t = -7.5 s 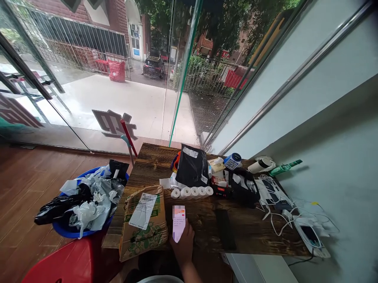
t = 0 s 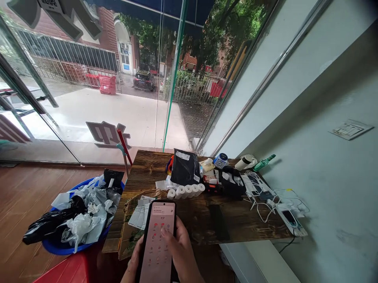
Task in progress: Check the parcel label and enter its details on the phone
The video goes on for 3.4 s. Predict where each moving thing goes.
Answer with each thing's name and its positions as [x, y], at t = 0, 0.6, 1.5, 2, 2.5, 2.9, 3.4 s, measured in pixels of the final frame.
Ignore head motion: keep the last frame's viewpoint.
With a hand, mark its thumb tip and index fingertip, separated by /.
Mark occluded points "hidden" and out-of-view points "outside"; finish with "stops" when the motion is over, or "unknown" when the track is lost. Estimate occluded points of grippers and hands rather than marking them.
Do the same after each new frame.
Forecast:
large black smartphone: [158, 242] [173, 243] [221, 273] outside outside outside outside
left hand: [147, 230]/[148, 218] [157, 246]/[154, 230] [199, 278]/[187, 255] outside/[199, 265] unknown
right hand: [165, 226]/[163, 214] [201, 227]/[192, 201] outside/[222, 258] outside/[229, 272] outside/[222, 265] outside/[221, 263] unknown

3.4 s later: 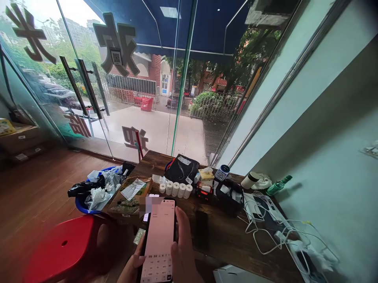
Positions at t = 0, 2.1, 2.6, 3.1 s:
large black smartphone: [159, 241] [114, 238] [82, 233] [92, 235]
left hand: [142, 254]/[151, 228] [96, 245]/[107, 221] unknown

